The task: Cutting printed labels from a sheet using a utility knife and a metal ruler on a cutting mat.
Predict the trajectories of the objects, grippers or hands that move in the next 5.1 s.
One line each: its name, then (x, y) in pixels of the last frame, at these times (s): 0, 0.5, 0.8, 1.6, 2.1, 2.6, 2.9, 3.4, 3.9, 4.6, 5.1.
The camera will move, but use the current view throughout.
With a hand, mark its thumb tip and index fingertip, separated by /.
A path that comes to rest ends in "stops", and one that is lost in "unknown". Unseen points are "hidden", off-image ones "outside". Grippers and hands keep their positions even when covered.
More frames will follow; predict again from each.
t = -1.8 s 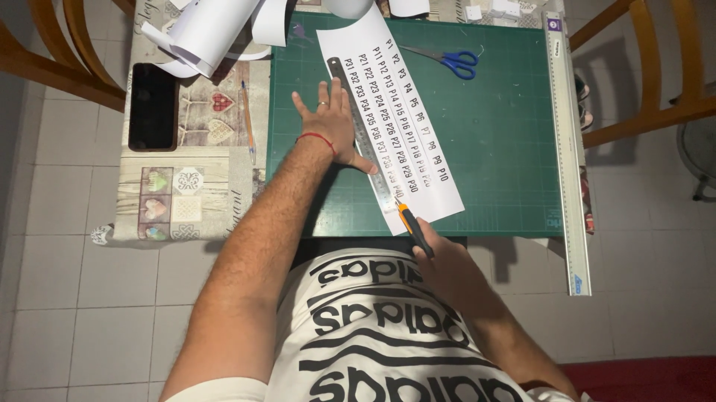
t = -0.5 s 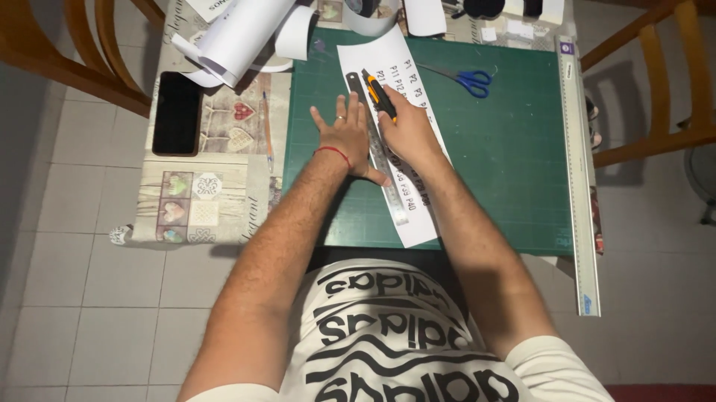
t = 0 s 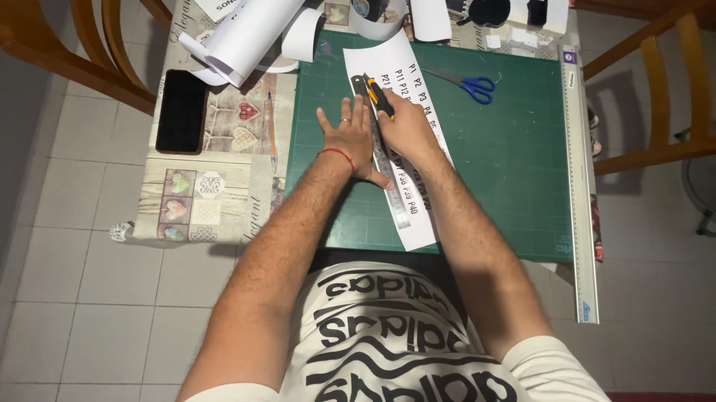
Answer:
orange and black utility knife: (379, 97) (385, 121) (395, 151) (424, 242) (429, 254) (423, 236) (414, 224) stops
left hand: (392, 191)/(367, 112) (391, 191)/(365, 112) (377, 160)/(368, 110) (390, 193)/(364, 112) (392, 192)/(364, 112) (389, 182)/(362, 104) (383, 173)/(364, 109) (384, 171)/(368, 126) (389, 177)/(370, 126) stops
right hand: (380, 110)/(382, 89) (383, 138)/(387, 116) (395, 170)/(399, 145) (426, 266)/(426, 232) (429, 279)/(427, 242) (428, 256)/(429, 245) (408, 234)/(422, 233) (403, 239)/(424, 231) stops

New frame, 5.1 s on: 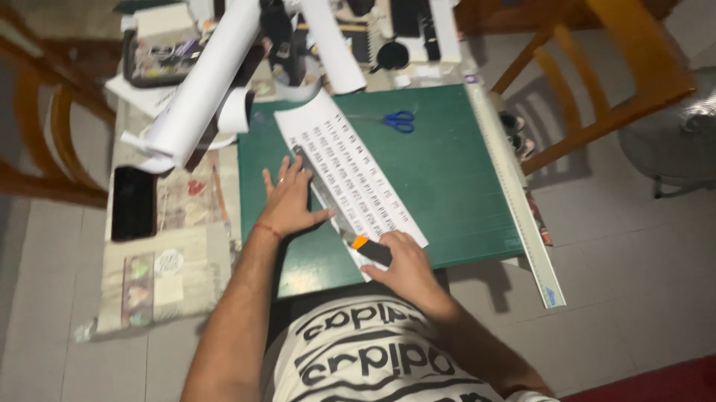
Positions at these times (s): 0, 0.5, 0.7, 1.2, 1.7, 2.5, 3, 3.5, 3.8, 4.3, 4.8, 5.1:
orange and black utility knife: (370, 249) (375, 248) (377, 248) (381, 250) (381, 249) (390, 279) (446, 251) (508, 222) (506, 218) (496, 203) (493, 203) (490, 206)
steel ruler: (328, 203) (331, 205) (333, 210) (339, 223) (339, 221) (344, 226) (369, 221) (422, 169) (444, 153) (449, 137) (445, 138) (443, 140)
left hand: (335, 216)/(311, 174) (326, 210)/(312, 176) (325, 200)/(314, 171) (345, 226)/(315, 183) (344, 236)/(316, 182) (338, 217)/(323, 189) (338, 211)/(314, 173) (345, 222)/(334, 195) (344, 221)/(336, 192) (345, 219)/(333, 192) (340, 208)/(325, 180) (341, 212)/(322, 182)
right hand: (366, 270)/(381, 252) (369, 268)/(383, 251) (369, 273)/(383, 252) (373, 278)/(385, 254) (373, 277)/(387, 255) (380, 294)/(397, 277) (423, 266)/(437, 262) (467, 234)/(480, 225) (471, 223)/(479, 205) (458, 214)/(464, 194) stops

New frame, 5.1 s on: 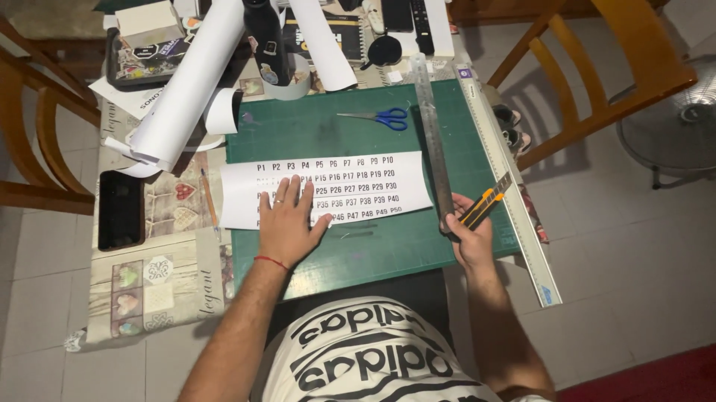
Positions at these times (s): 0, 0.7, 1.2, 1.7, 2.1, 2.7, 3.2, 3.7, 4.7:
orange and black utility knife: (482, 207) (489, 221) (502, 222) (500, 223) (500, 223) (497, 224) (495, 225) (459, 236) (435, 243)
steel ruler: (434, 140) (446, 144) (464, 146) (458, 146) (458, 149) (456, 151) (451, 151) (405, 181) (375, 209)
printed label sheet: (326, 190) (334, 195) (334, 175) (336, 175) (336, 175) (336, 175) (336, 175) (328, 188) (304, 217)
left hand: (331, 216)/(311, 185) (341, 254)/(317, 199) (330, 208)/(326, 201) (361, 288)/(342, 259) (360, 261)/(362, 259) (334, 183)/(335, 185) (317, 147)/(316, 148) (352, 210)/(329, 174) (392, 238)/(369, 186)
right hand: (447, 217)/(453, 198) (455, 230)/(465, 209) (461, 225)/(473, 206) (459, 227)/(471, 207) (459, 226)/(470, 206) (458, 229)/(469, 210) (457, 230)/(467, 212) (428, 247)/(437, 221) (411, 252)/(428, 255)

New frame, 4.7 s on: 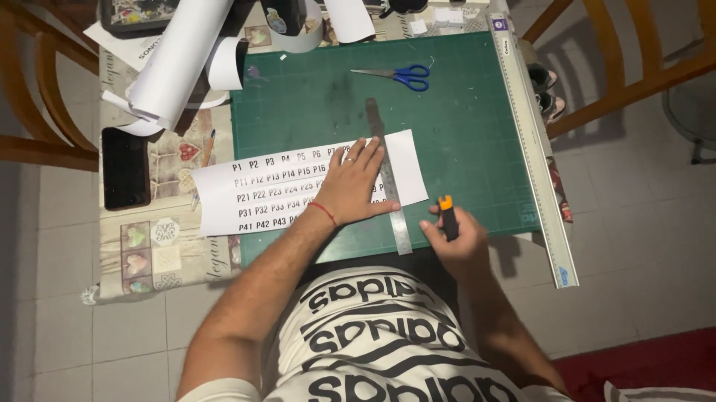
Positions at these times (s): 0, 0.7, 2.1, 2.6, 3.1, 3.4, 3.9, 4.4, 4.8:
orange and black utility knife: (449, 217) (453, 173) (444, 187) (467, 181) (505, 176) (499, 179) (490, 179) (482, 183) (481, 183)
steel ruler: (387, 176) (383, 178) (384, 177) (402, 174) (437, 167) stops
printed label sheet: (311, 183) (307, 185) (307, 185) (324, 180) (364, 173) (358, 173) (354, 175) (352, 175) (348, 174)
left hand: (404, 208)/(381, 152) (399, 212)/(379, 152) (397, 211)/(378, 150) (418, 209)/(398, 147) (453, 201)/(435, 140) stops
right hand: (422, 224)/(441, 229) (426, 193)/(441, 190) (423, 192)/(432, 194) (442, 192)/(453, 189) (481, 183)/(490, 181) (473, 183)/(484, 184) stops

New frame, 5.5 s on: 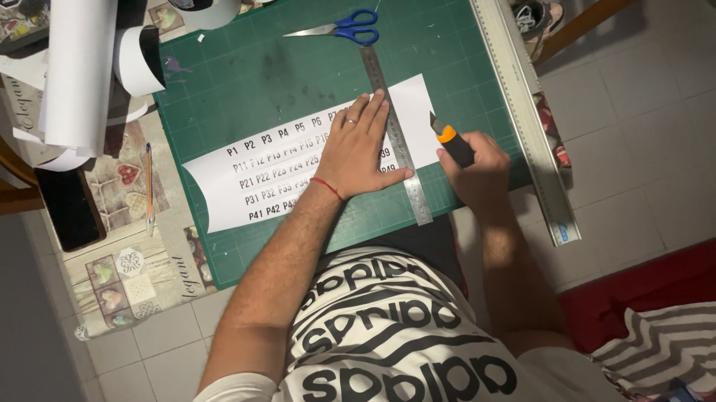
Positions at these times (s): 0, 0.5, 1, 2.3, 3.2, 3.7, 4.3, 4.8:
orange and black utility knife: (453, 144) (452, 144) (453, 144) (407, 116) (404, 118) (408, 134) (421, 159) (427, 181)
right hand: (443, 149)/(456, 148) (444, 149)/(456, 150) (444, 148)/(456, 150) (408, 136)/(411, 104) (411, 141)/(410, 110) (413, 160)/(414, 128) (424, 182)/(427, 148) (433, 203)/(435, 168)

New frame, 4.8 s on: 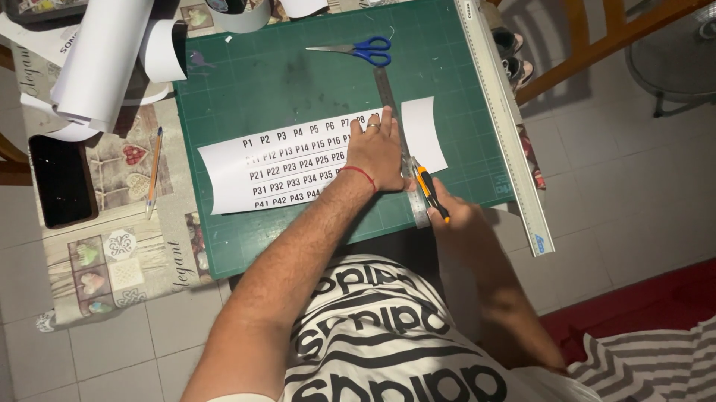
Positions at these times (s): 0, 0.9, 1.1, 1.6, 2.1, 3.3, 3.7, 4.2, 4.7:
orange and black utility knife: (428, 191) (440, 211) (466, 190) (480, 119) (499, 115) (426, 200) (425, 200) (429, 188) (430, 187)
steel ruler: (402, 147) (402, 147) (402, 147) (402, 147) (402, 147) (391, 148) (386, 155) stops
blank white paper offcut: (423, 134) (423, 134) (423, 134) (431, 121) (468, 96) (461, 96) stops
left hand: (417, 189)/(393, 124) (417, 189)/(393, 124) (416, 192)/(392, 125) (418, 191)/(394, 125) (418, 192)/(393, 125) (408, 196)/(384, 128) (402, 202)/(379, 120) stops
right hand: (434, 211)/(436, 180) (448, 237)/(447, 202) (453, 209)/(465, 189) (455, 147)/(470, 140) (474, 132)/(499, 127) (410, 216)/(421, 206) (411, 216)/(419, 206) (411, 213)/(418, 205) (411, 210)/(417, 204)

